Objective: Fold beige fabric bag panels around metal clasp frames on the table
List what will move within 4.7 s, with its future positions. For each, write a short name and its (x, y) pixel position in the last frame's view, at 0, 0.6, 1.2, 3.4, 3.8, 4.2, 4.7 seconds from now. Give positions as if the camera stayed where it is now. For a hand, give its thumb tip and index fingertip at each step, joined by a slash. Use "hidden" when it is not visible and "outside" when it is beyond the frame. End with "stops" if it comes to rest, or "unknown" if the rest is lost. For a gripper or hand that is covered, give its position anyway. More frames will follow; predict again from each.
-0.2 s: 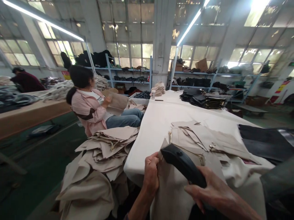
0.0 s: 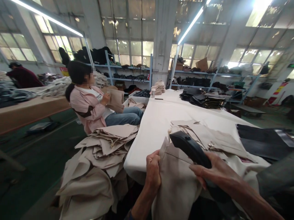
black handheld thread trimmer: (193, 151) (186, 157) (189, 155) hidden hidden (166, 138) (170, 131)
beige bag panel with gold clasp: (175, 182) (177, 184) (179, 180) (151, 145) (148, 147) stops
left hand: (162, 159)/(167, 157) (163, 160)/(166, 158) (169, 153)/(169, 147) (160, 137)/(163, 136) (158, 139)/(161, 134) (155, 138)/(158, 132) (153, 140)/(158, 132)
right hand: (189, 167)/(197, 173) (188, 176)/(189, 177) (190, 172)/(191, 173) unknown

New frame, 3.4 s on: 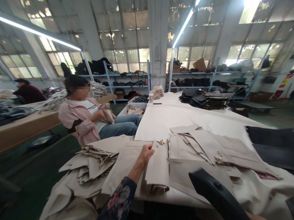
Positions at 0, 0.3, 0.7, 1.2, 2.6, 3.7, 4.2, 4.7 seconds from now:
black handheld thread trimmer: hidden hidden (160, 154) (165, 145) (204, 200) hidden hidden outside
beige bag panel with gold clasp: (145, 164) (139, 168) (136, 165) (138, 165) (144, 166) (136, 170) stops
left hand: (155, 152)/(159, 150) (153, 155)/(157, 148) (149, 154)/(153, 145) (147, 156)/(153, 146) (160, 193)/(155, 171) (153, 218)/(157, 219) (150, 216)/(156, 201) (147, 193)/(151, 181)

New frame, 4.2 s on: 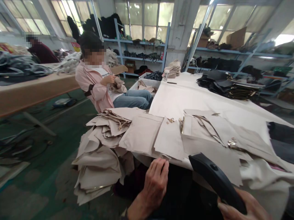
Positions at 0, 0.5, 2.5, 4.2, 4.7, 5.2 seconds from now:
black handheld thread trimmer: hidden (199, 190) (210, 173) hidden hidden (195, 161)
beige bag panel with gold clasp: (155, 136) (155, 135) (163, 164) (164, 136) (162, 136) (159, 134)
left hand: (165, 169)/(171, 161) (161, 155)/(165, 147) (172, 142)/(172, 143) (168, 154)/(174, 152) (164, 150)/(169, 149) (158, 132)/(162, 130)

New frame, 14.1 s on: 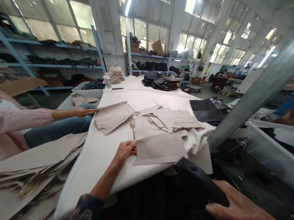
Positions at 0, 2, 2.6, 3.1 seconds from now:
black handheld thread trimmer: (202, 180) hidden (174, 150) (173, 153)
beige bag panel with gold clasp: (158, 144) (134, 142) stops
left hand: (139, 140)/(138, 146) (153, 154)/(153, 154) (152, 153)/(152, 152) (153, 152)/(152, 151)

